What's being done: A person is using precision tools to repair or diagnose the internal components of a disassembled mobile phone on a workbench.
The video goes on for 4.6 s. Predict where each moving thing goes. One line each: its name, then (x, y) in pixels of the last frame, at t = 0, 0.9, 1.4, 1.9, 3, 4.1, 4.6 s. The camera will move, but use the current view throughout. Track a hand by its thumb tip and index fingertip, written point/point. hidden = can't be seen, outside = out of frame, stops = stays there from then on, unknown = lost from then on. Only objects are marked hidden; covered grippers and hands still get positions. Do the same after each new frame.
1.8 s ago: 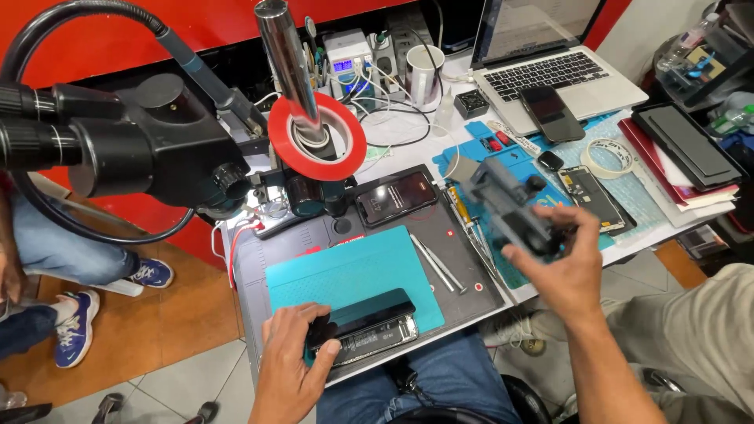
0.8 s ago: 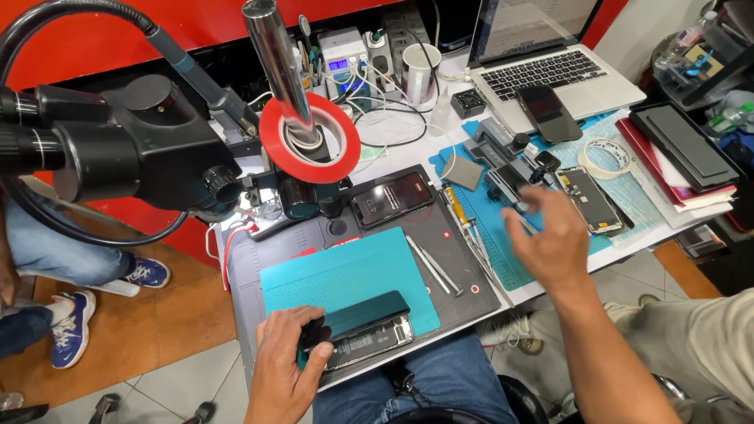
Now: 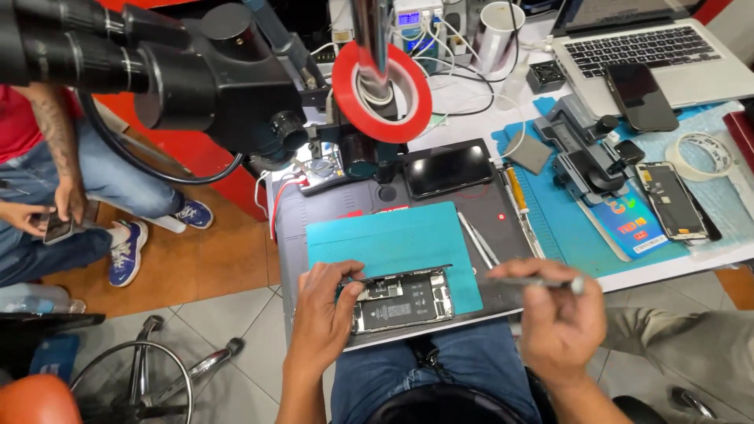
silver precision screwdriver: (533, 283) (415, 280) (415, 280) (412, 287) (412, 286) (498, 170) (513, 166)
right hand: (537, 292)/(545, 278) (414, 289)/(412, 264) (416, 289)/(411, 263) (394, 295)/(398, 271) (406, 290)/(402, 275) (480, 189)/(485, 163) (489, 199)/(501, 147)

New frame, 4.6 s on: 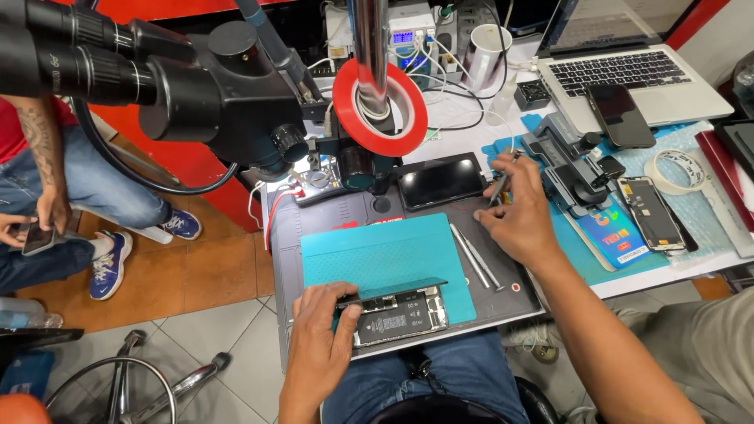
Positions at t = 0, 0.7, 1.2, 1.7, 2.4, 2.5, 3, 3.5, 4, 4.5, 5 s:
opened phone with hinged screen: (395, 316) (394, 316) (391, 316) (391, 317) (391, 317) (392, 318) (390, 320) (390, 318) (385, 315) (379, 318) (378, 318)
silver precision screwdriver: (502, 184) (487, 272) hidden hidden hidden hidden hidden (502, 253) (436, 319) (404, 310) (402, 311)
silver precision screwdriver: (483, 264) (483, 264) (483, 256) (548, 239) (522, 257) stops
slim silver precision screwdriver: (469, 256) (469, 256) (472, 251) (539, 229) (559, 233) stops
left hand: (354, 306)/(359, 293) (352, 306)/(357, 294) (351, 306)/(357, 294) (349, 307)/(356, 296) (348, 306)/(355, 293) (348, 307)/(354, 294) (346, 312)/(350, 297) (349, 303)/(352, 295) (344, 293)/(356, 289) stops
right hand: (479, 215)/(490, 166) (469, 271)/(470, 247) (495, 274)/(491, 250) (555, 252)/(553, 230) (377, 235)/(341, 233) (374, 236)/(337, 229) (348, 243)/(335, 241) (503, 253)/(511, 236) (436, 324)/(441, 305) (413, 314)/(406, 292) (412, 313)/(407, 295)

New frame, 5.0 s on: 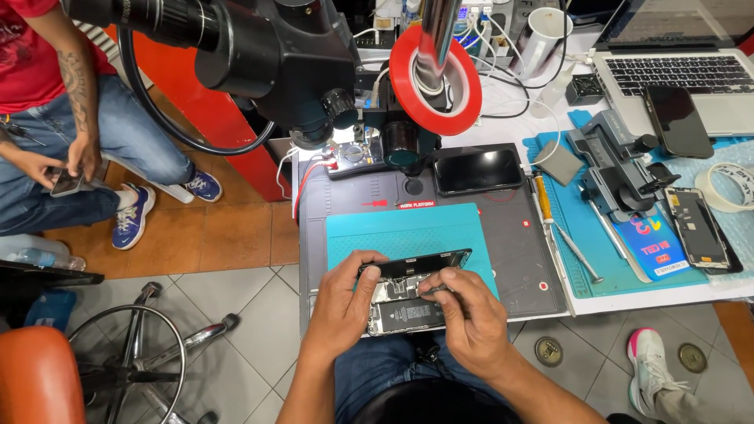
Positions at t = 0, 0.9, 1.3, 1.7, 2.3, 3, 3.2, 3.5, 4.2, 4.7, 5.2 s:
silver precision screwdriver: (436, 290) (432, 295) (438, 292) (439, 291) (574, 236) (553, 179) (571, 177) (554, 178) (580, 192) (460, 292) (485, 256)
right hand: (444, 294)/(444, 275) (432, 297)/(423, 285) (425, 291)/(431, 278) (432, 298)/(435, 276) (571, 237)/(566, 234) (519, 199)/(546, 160) (551, 185)/(564, 159) (530, 196)/(549, 156) (578, 196)/(585, 166) (451, 301)/(444, 267) (441, 299)/(437, 303)

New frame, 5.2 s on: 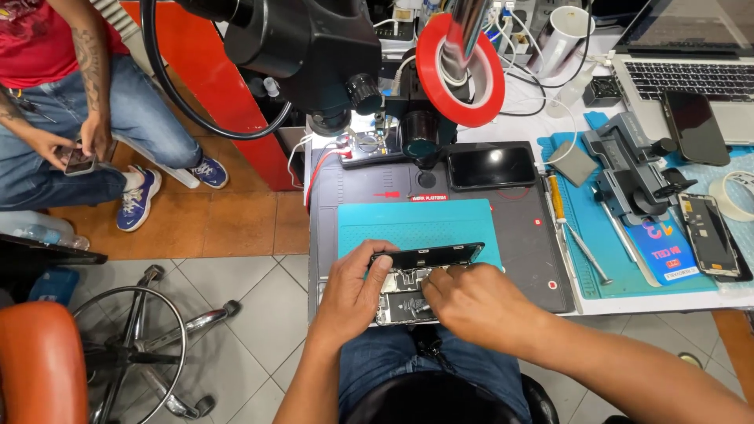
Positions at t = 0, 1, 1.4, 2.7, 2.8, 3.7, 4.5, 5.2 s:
silver precision screwdriver: (494, 252) (533, 202) (541, 215) (434, 268) (437, 266) (434, 268) (430, 273) (440, 282)
right hand: (447, 293)/(443, 297) (535, 207)/(537, 200) (532, 211)/(537, 209) (436, 276)/(440, 248) (437, 276)/(441, 248) (434, 276)/(427, 252) (431, 275)/(423, 257) (418, 283)/(431, 262)

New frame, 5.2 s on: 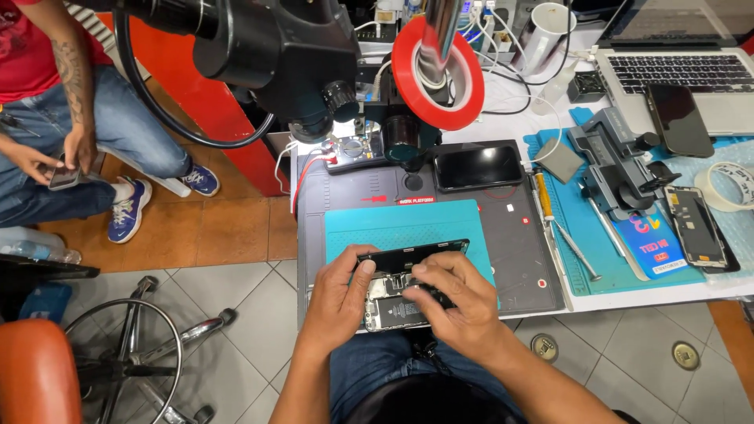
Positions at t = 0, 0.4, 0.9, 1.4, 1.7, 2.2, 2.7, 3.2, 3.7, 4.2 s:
silver precision screwdriver: (429, 289) (480, 268) (571, 192) (571, 197) (517, 259) (414, 285) (415, 296) (416, 294) (417, 300) (540, 251)
right hand: (407, 290)/(418, 269) (482, 272)/(512, 250) (538, 209)/(565, 177) (560, 205)/(566, 181) (500, 270)/(553, 251) (410, 295)/(418, 267) (395, 301)/(407, 281) (397, 297)/(402, 280) (395, 305)/(402, 279) (537, 256)/(549, 245)

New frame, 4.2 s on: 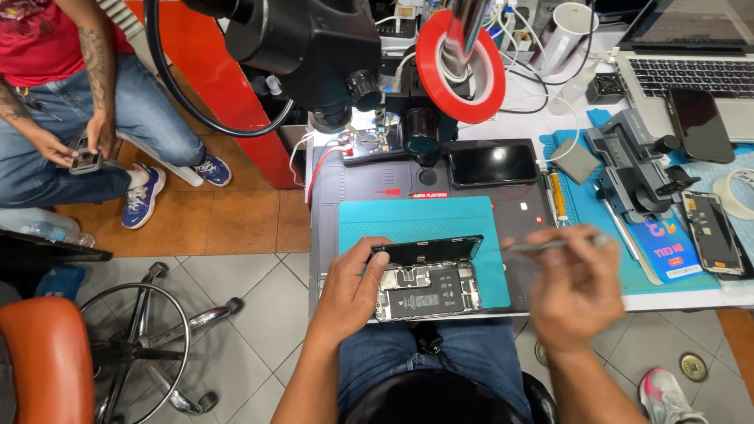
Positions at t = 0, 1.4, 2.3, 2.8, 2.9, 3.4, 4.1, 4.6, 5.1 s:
silver precision screwdriver: (554, 245) (435, 275) (408, 280) (410, 274) (414, 283) (444, 269) (583, 191) (574, 210) (565, 230)
right hand: (550, 250)/(563, 239) (431, 285)/(448, 254) (406, 282)/(397, 264) (415, 274)/(408, 253) (395, 289)/(401, 262) (444, 276)/(457, 259) (540, 214)/(579, 175) (585, 225)/(581, 211) (438, 294)/(425, 284)

